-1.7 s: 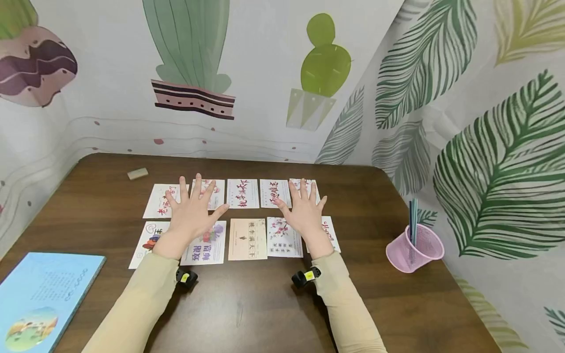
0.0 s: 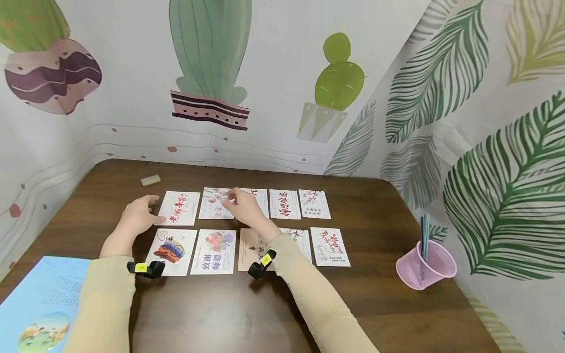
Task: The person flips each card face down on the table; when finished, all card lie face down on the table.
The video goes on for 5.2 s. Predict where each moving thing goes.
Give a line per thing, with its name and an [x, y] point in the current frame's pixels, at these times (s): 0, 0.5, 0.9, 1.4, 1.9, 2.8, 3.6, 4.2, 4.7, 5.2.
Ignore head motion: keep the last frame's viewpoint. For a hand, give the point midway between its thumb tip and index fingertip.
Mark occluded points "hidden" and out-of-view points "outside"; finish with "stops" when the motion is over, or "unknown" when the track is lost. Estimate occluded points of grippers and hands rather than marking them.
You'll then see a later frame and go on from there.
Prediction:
white card with red calligraphy: [177, 208] [178, 208] [178, 208] [177, 209] [177, 208] [177, 209] [176, 208] [176, 206] [171, 195] [172, 191]
left hand: [161, 207] [170, 208] [166, 202] [167, 195] [172, 196] [175, 200] [170, 195] [162, 205] [158, 193] [175, 193]
right hand: [225, 198] [197, 208] [191, 213] [191, 214] [191, 213] [192, 213] [192, 213] [192, 212] [173, 201] [171, 188]

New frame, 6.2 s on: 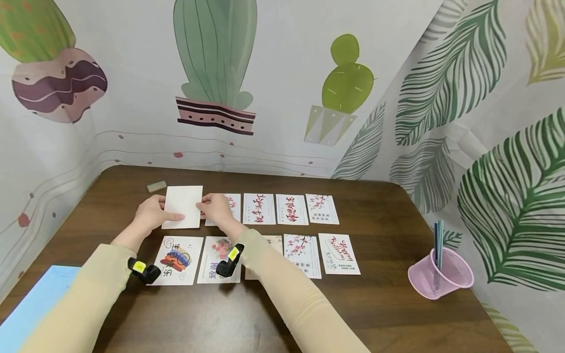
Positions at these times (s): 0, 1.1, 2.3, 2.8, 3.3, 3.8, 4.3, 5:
white card with pink blossoms: [224, 209] [224, 209] [223, 209] [223, 209] [223, 209] [223, 209] [223, 207] [218, 198]
left hand: [174, 208] [175, 208] [215, 211] [211, 197] [219, 198] [219, 194] [213, 202] [209, 198]
right hand: [198, 203] [224, 207] [231, 215] [232, 215] [232, 216] [232, 216] [232, 216] [225, 205]

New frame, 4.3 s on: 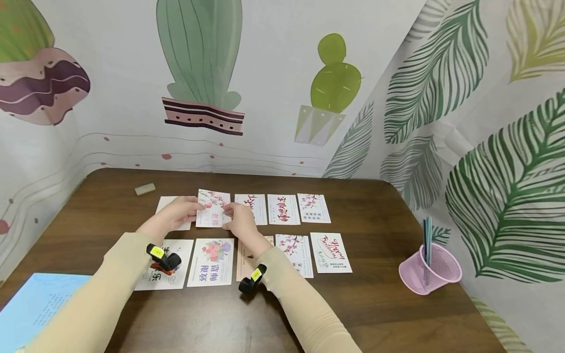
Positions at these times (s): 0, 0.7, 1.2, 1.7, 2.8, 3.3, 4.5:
white card with pink blossoms: [214, 209] [208, 199] [212, 197] [218, 194] [214, 207] [213, 210] [213, 213]
left hand: [203, 204] [198, 200] [209, 197] [219, 197] [200, 210] stops
right hand: [223, 218] [215, 206] [207, 193] [220, 191] [228, 203] [228, 208] [230, 208]

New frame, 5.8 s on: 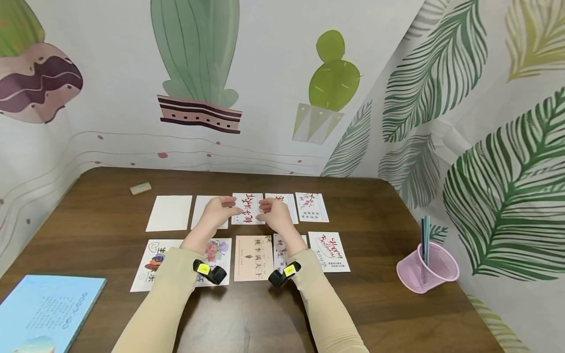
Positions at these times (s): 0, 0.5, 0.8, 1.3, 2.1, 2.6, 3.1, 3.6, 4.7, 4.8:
white card with dark red calligraphy: [248, 209] [247, 208] [248, 209] [248, 207] [248, 206] [250, 197] [254, 196] [249, 198] [248, 211] [248, 211]
left hand: [238, 204] [239, 206] [237, 205] [234, 202] [237, 205] [239, 197] [253, 200] [252, 202] [237, 207] [238, 208]
right hand: [258, 210] [257, 212] [258, 212] [255, 212] [254, 212] [251, 201] [253, 194] [261, 196] [263, 208] [262, 209]

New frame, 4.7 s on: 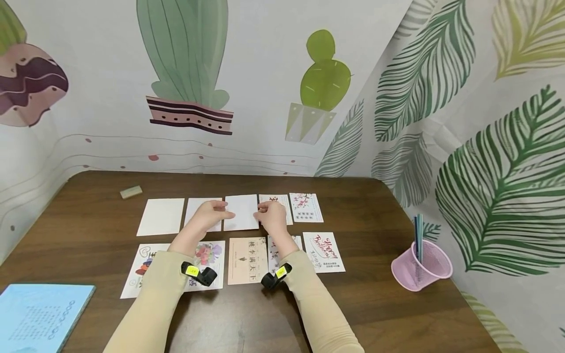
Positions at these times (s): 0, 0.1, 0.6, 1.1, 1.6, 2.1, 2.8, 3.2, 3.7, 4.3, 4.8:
white card with bold red calligraphy: [275, 209] [275, 209] [275, 209] [275, 209] [275, 209] [275, 208] [276, 208] [276, 209] [276, 206] [275, 201] [268, 194]
left hand: [230, 209] [230, 209] [231, 210] [234, 207] [248, 212] [259, 211] [268, 210] [268, 211] [268, 212] [269, 207] [271, 196]
right hand: [256, 210] [256, 210] [256, 211] [257, 209] [273, 206] [287, 207] [289, 209] [289, 209] [289, 205] [283, 205] [274, 203]

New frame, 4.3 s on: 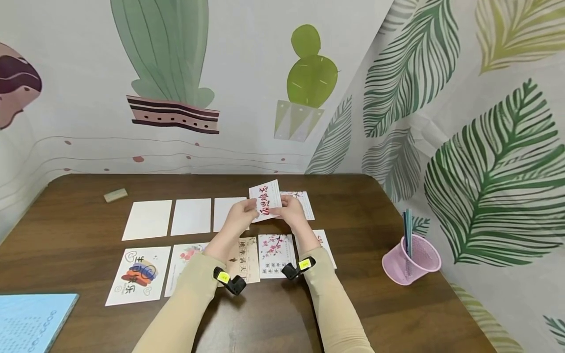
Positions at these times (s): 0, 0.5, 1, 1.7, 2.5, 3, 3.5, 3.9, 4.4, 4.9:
white card with bold red calligraphy: [265, 200] [257, 193] [250, 193] [258, 195] [267, 205] [267, 209] stops
left hand: [258, 206] [260, 195] [256, 193] [250, 195] [250, 203] [252, 207] [254, 209] [253, 210] [256, 207] [272, 211]
right hand: [273, 204] [263, 202] [251, 202] [267, 196] [281, 202] [280, 206] [283, 205] [284, 207] [296, 202] [311, 203]

